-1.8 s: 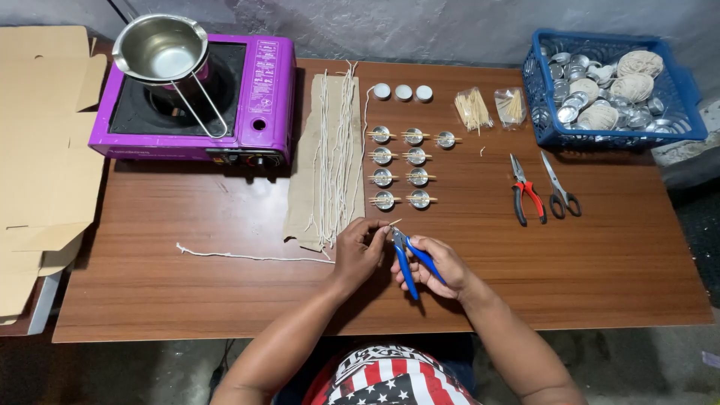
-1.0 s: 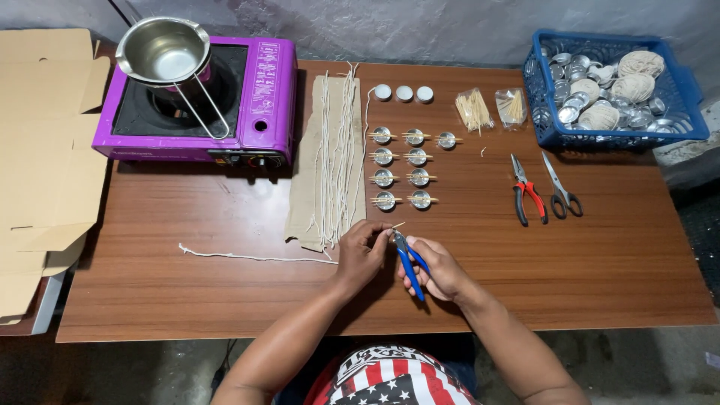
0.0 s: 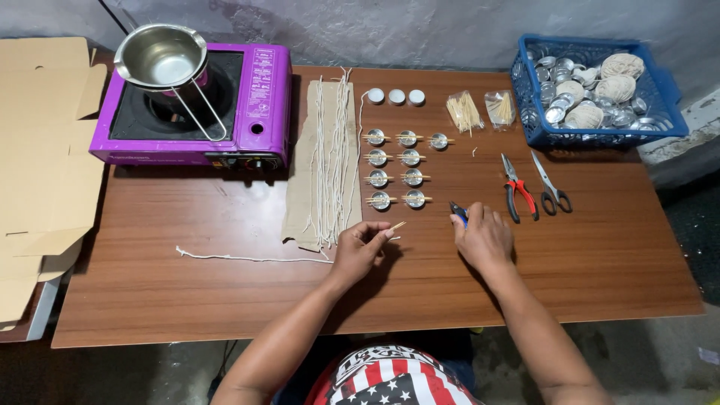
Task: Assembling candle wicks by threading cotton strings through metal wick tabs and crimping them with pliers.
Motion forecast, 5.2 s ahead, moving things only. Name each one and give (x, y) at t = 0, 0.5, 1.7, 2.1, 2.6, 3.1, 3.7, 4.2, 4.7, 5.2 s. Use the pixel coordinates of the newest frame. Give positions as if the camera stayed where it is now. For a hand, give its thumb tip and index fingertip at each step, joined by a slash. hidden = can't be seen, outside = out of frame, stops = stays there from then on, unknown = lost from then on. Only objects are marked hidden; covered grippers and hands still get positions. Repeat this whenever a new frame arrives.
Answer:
red and black needle-nose pliers: (515, 186) (515, 186) (515, 186) (515, 186) (515, 186) (515, 186) (515, 186) (515, 186) (516, 184) (433, 236)
short waxed wick with metal tab: (396, 227) (402, 239) (396, 239) (400, 240) (398, 236) (398, 233) (398, 233) (393, 228) (387, 224) (381, 221)
left hand: (393, 234)/(389, 226) (396, 240)/(396, 235) (394, 244)/(394, 240) (397, 245)/(398, 244) (397, 241)/(399, 237) (397, 240)/(397, 235) (395, 241)/(396, 235) (391, 236)/(390, 228) (387, 229)/(388, 223) (380, 227)/(381, 221)
right hand: (454, 219)/(472, 216) (424, 235)/(422, 224) (402, 242)/(402, 240) (402, 249)/(399, 237) (399, 247)/(399, 240) (399, 240)/(399, 237) (400, 238)/(400, 238) (476, 198)/(488, 188) (512, 193)/(528, 196) (437, 264)/(449, 254)

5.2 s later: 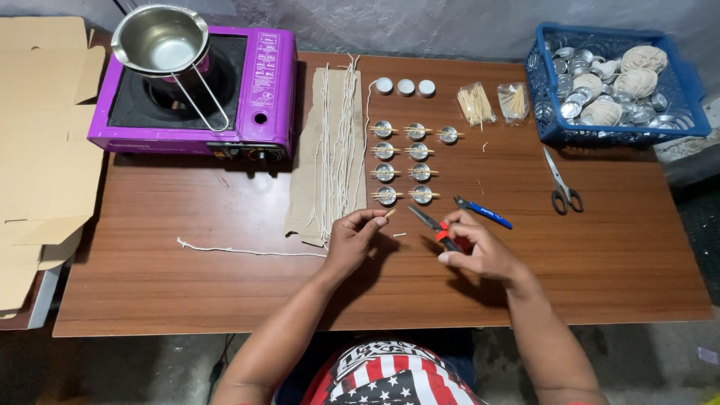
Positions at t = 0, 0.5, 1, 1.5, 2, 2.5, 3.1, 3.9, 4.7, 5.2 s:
red and black needle-nose pliers: (441, 232) (409, 237) (406, 236) (405, 238) (407, 242) (403, 252) (420, 236) (416, 242) (419, 253) (419, 255)
short waxed wick with metal tab: (388, 215) (381, 214) (379, 216) (379, 216) (382, 217) (380, 222) (387, 214) (391, 219) (394, 239) (394, 248)
left hand: (388, 221)/(388, 215) (381, 216)/(381, 214) (381, 217)/(383, 215) (382, 217)/(384, 215) (384, 222)/(382, 216) (380, 222)/(379, 222) (386, 224)/(385, 215) (386, 228)/(387, 225) (386, 243)/(387, 245) (388, 253)/(390, 253)
right hand: (444, 260)/(457, 250) (404, 259)/(415, 249) (399, 256)/(409, 249) (397, 257)/(406, 250) (400, 261)/(411, 257) (403, 277)/(416, 274) (419, 261)/(428, 257) (417, 262)/(432, 260) (418, 276)/(427, 266) (418, 275)/(428, 266)

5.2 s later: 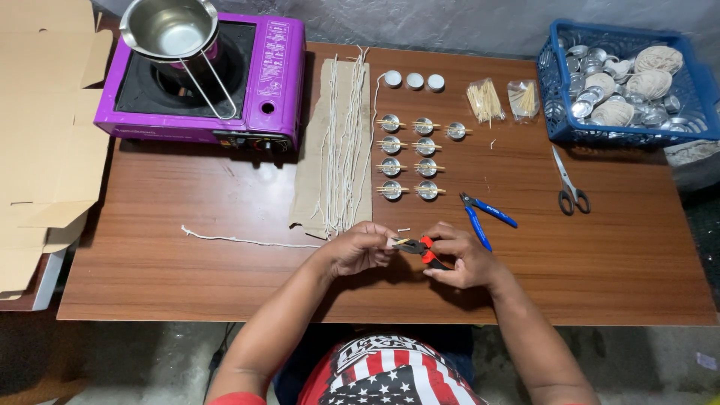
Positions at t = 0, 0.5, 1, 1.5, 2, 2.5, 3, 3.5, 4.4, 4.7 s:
short waxed wick with metal tab: (399, 242) (398, 258) (397, 251) (399, 236) (399, 249) (400, 246) (406, 222) stops
left hand: (393, 247)/(395, 248) (390, 261)/(390, 264) (390, 253)/(391, 255) (394, 239)/(394, 240) (391, 252)/(394, 254) (393, 250)/(393, 252) (399, 228)/(401, 225) stops

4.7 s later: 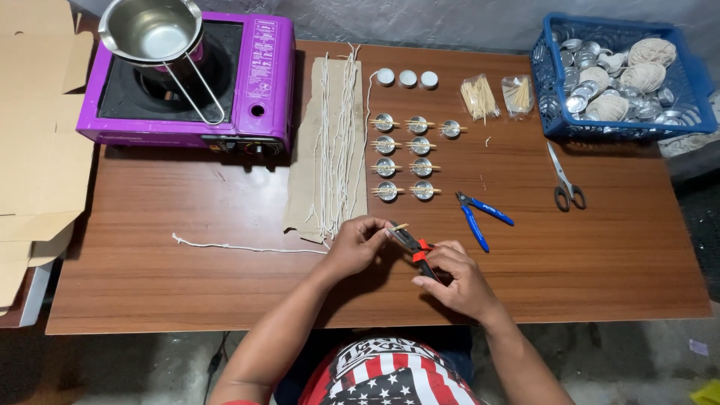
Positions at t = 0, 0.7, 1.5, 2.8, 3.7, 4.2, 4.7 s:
right hand: (414, 280)/(423, 273) (417, 280)/(427, 276) (412, 278)/(431, 279) (413, 276)/(426, 278) (413, 280)/(425, 278) (417, 282)/(436, 282) (419, 285)/(438, 286)

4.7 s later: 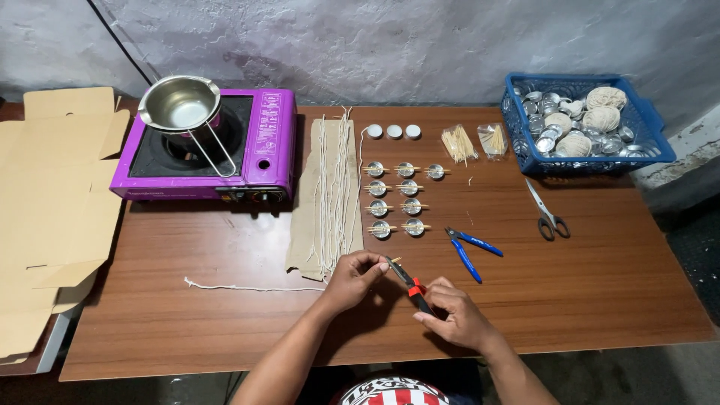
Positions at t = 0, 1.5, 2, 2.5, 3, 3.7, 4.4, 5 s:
short waxed wick with metal tab: (393, 261) (392, 288) (391, 289) (391, 290) (389, 289) (389, 292) (388, 290) (389, 286)
left hand: (387, 266)/(387, 268) (381, 297)/(386, 294) stops
right hand: (414, 317)/(433, 317) (430, 331)/(434, 314) (427, 330)/(436, 317) (427, 329)/(432, 311) (426, 331)/(435, 316) (425, 331)/(431, 317) (425, 329)/(433, 316) (424, 338)/(431, 321)

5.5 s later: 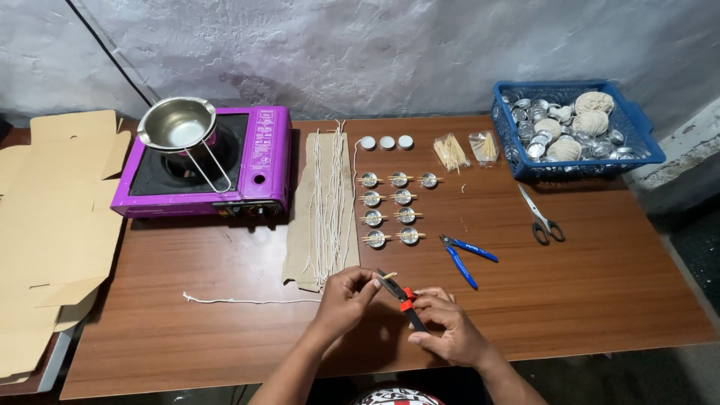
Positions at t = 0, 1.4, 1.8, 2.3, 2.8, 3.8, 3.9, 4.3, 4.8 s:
short waxed wick with metal tab: (387, 277) (390, 286) (390, 285) (389, 287) (388, 286) (389, 305) stops
left hand: (381, 281)/(384, 282) (382, 289)/(384, 291) (382, 290)/(385, 291) (382, 291)/(384, 292) (381, 291)/(383, 292) (379, 316)/(382, 311) stops
right hand: (408, 339)/(412, 328) (407, 348)/(415, 339) (410, 342)/(416, 335) (406, 343)/(418, 338) (405, 342)/(409, 334) (416, 351)/(423, 333) (416, 347)/(427, 332) (418, 346)/(423, 329) (417, 346)/(422, 329)

